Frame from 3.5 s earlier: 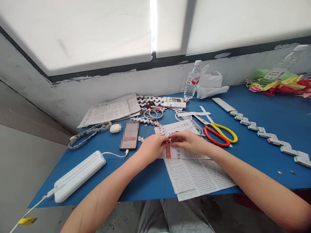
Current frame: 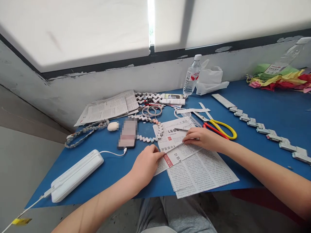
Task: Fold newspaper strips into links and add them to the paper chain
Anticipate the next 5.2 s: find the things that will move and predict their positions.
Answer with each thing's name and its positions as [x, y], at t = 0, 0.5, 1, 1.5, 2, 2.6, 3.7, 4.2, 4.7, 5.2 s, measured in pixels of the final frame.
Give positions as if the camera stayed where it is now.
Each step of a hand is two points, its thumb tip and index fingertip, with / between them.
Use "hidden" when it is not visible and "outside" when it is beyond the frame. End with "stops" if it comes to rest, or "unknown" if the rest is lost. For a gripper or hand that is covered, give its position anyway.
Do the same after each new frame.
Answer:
left hand: [159, 157]/[165, 155] [158, 163]/[162, 159] [155, 154]/[155, 155] [154, 156]/[154, 157] [150, 157]/[151, 164] [152, 156]/[154, 155] [153, 163]/[152, 163] [163, 160]/[164, 158] [157, 167]/[164, 160] [146, 163]/[152, 163]
right hand: [185, 143]/[182, 144] [193, 144]/[191, 149] [193, 145]/[189, 147] [189, 146]/[190, 146] [198, 148]/[194, 151] [193, 148]/[192, 146] [196, 151]/[194, 149] [195, 152]/[195, 153] [198, 151]/[195, 154] [203, 153]/[195, 155]

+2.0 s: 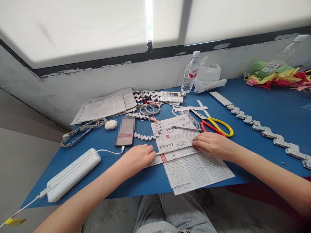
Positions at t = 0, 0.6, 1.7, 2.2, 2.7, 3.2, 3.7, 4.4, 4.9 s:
left hand: [148, 155]/[149, 162] [150, 155]/[151, 153] [150, 161]/[150, 161] [160, 158]/[162, 156] [155, 165]/[162, 158] [143, 161]/[150, 161] [139, 172]/[148, 171] [176, 183]/[170, 158] [156, 182]/[148, 162]
right hand: [195, 146]/[191, 148] [190, 146]/[189, 144] [193, 149]/[192, 147] [193, 150]/[192, 150] [195, 149]/[193, 151] [200, 151]/[192, 152] [205, 154]/[194, 155] [181, 178]/[167, 159] [194, 170]/[184, 151]

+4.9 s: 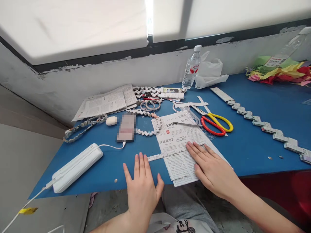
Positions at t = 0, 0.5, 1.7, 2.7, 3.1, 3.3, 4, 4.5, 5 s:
left hand: [156, 175]/[149, 156] [159, 157]/[162, 157] [156, 155]/[150, 158] [141, 161]/[149, 158] [138, 161]/[148, 156] [139, 162]/[146, 156] [168, 176]/[163, 152] [166, 174]/[157, 151] [162, 171]/[146, 152]
right hand: [193, 164]/[184, 145] [186, 155]/[181, 148] [174, 150]/[173, 154] [200, 154]/[193, 154] [205, 155]/[192, 155] [207, 156]/[192, 154] [190, 168]/[182, 151] [195, 166]/[189, 147] [181, 148]/[177, 148]

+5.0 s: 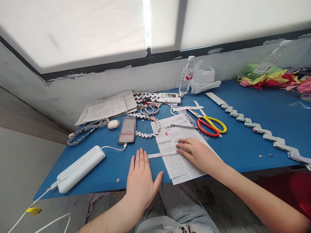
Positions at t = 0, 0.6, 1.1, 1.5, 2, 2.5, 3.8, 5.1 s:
newspaper strip with red mark: [170, 153] [166, 145] [165, 147] [168, 139] [167, 139] [167, 134] [167, 129] [169, 138]
left hand: [161, 171]/[146, 153] [167, 145]/[164, 149] [170, 144]/[170, 147] [169, 138]/[167, 142] [167, 140]/[166, 144] [169, 134]/[166, 139] [170, 130]/[168, 135] [172, 137]/[166, 145]
right hand: [179, 148]/[175, 148] [170, 144]/[169, 145] [175, 141]/[168, 141] [170, 140]/[170, 143] [170, 139]/[171, 142] [168, 135]/[169, 138] [170, 125]/[168, 124] [172, 135]/[173, 138]

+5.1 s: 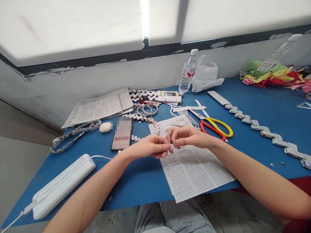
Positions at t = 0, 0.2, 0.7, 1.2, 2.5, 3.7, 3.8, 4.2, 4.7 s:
newspaper strip with red mark: [171, 148] [169, 149] [168, 144] [167, 138] [176, 133] [170, 131] [169, 131] [171, 132] [170, 134]
left hand: [176, 147]/[168, 156] [172, 150]/[169, 159] [171, 144]/[170, 154] [167, 139]/[169, 146] [172, 140]/[161, 149] [167, 137]/[170, 134] stops
right hand: [175, 145]/[176, 147] [172, 152]/[173, 152] [169, 147]/[166, 139] [167, 139]/[170, 140] [182, 128]/[174, 135] [176, 134]/[169, 131] [176, 133]/[170, 130] [177, 133]/[172, 129] [175, 139]/[171, 141]

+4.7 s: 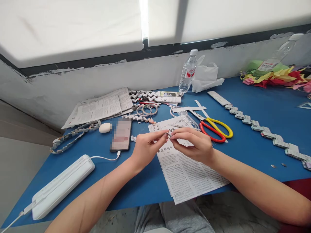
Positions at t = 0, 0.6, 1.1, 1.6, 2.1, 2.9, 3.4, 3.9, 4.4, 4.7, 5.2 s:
small zigzag newspaper chain: [155, 127] [155, 127] [155, 127] [155, 127] [155, 127] [155, 127] [155, 129] [160, 133] [161, 137] [159, 135] [162, 131]
newspaper strip with red mark: [169, 135] [166, 139] [167, 133] [168, 137] [175, 138] [169, 138] [174, 120] [168, 131] [167, 132] [164, 144] [163, 148]
left hand: [167, 137]/[169, 133] [164, 140]/[167, 143] [170, 135]/[173, 133] [171, 138]/[168, 129] [173, 137]/[176, 143] [169, 138]/[168, 141] [155, 128]/[153, 131] [164, 143]/[160, 142] [145, 144]/[149, 144] [140, 126]/[141, 125] [144, 113]/[144, 117]
right hand: [174, 140]/[170, 142] [171, 145]/[164, 147] [170, 140]/[167, 139] [169, 142]/[164, 140] [172, 139]/[169, 141] [170, 140]/[169, 141] [174, 122]/[174, 119] [167, 129]/[169, 132] [167, 130]/[166, 131] [164, 142]/[162, 144] [163, 147]/[162, 150]

